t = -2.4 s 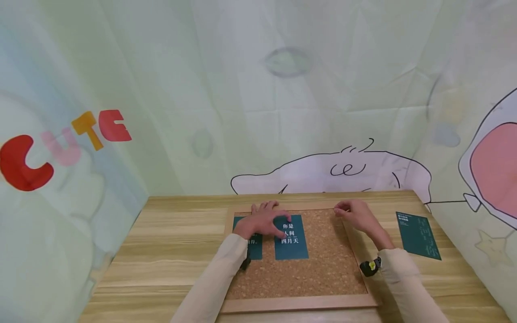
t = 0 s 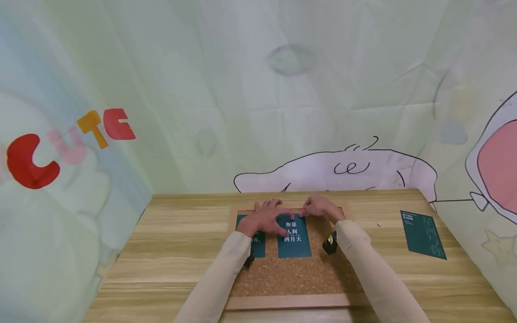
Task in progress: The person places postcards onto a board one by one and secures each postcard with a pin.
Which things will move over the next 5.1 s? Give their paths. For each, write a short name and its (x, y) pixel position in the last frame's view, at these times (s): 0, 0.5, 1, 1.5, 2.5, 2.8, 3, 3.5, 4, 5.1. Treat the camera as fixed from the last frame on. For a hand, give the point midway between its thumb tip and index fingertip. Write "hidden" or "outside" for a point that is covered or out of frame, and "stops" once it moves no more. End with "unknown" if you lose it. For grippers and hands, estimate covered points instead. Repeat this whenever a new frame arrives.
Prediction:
left hand: (282, 223) (282, 223) (282, 223) (282, 223) (239, 206) (222, 213) (220, 219) (223, 231) stops
right hand: (292, 213) (292, 213) (293, 213) (292, 213) (292, 213) (292, 214) (293, 214) (292, 214) (293, 213) (360, 198)

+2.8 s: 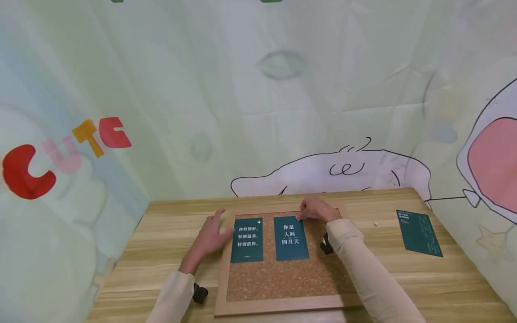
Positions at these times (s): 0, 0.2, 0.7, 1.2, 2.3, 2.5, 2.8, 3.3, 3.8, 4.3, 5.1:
dark teal postcard with small white text: (419, 232) (419, 232) (419, 232) (419, 232) (419, 232) (419, 232) (419, 232) (419, 233) (416, 234) (414, 233) (401, 219)
left hand: (219, 217) (217, 223) (220, 235) stops
right hand: (289, 216) (290, 216) (289, 216) (290, 215) (356, 199) (379, 207) (401, 217) (410, 223) (411, 226) (407, 224) (393, 209)

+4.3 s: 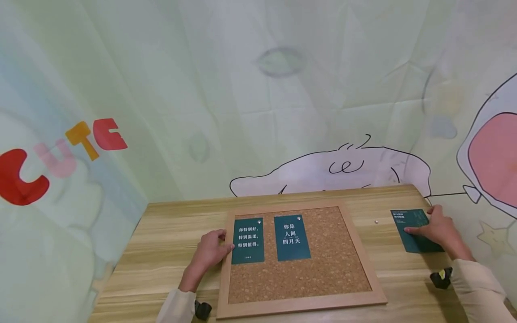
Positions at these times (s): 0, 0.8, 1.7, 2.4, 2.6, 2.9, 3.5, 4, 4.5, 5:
dark teal postcard with small white text: (416, 231) (403, 217) (352, 221) (333, 231) stops
right hand: (407, 221) (393, 207) (340, 211) (322, 222) stops

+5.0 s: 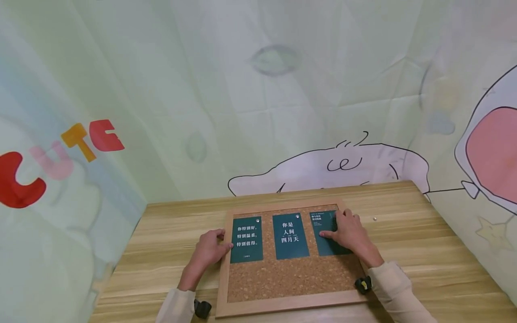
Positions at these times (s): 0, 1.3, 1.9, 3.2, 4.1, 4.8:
left hand: (220, 236) (220, 236) (239, 211) (305, 224) stops
right hand: (318, 222) (317, 223) (316, 222) (316, 223) (318, 221) (361, 217)

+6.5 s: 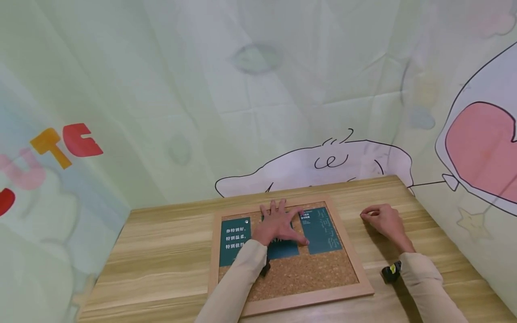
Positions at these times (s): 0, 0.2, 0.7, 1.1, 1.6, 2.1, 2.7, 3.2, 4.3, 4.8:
small silver thumbtack: (361, 214) (362, 215) (361, 211) (350, 208) (335, 205) (325, 208) (324, 208) (324, 208) (325, 209) hidden
right hand: (350, 214) (352, 215) (353, 210) (340, 207) (324, 205) (315, 208) (314, 207) (314, 207) (315, 201) unknown

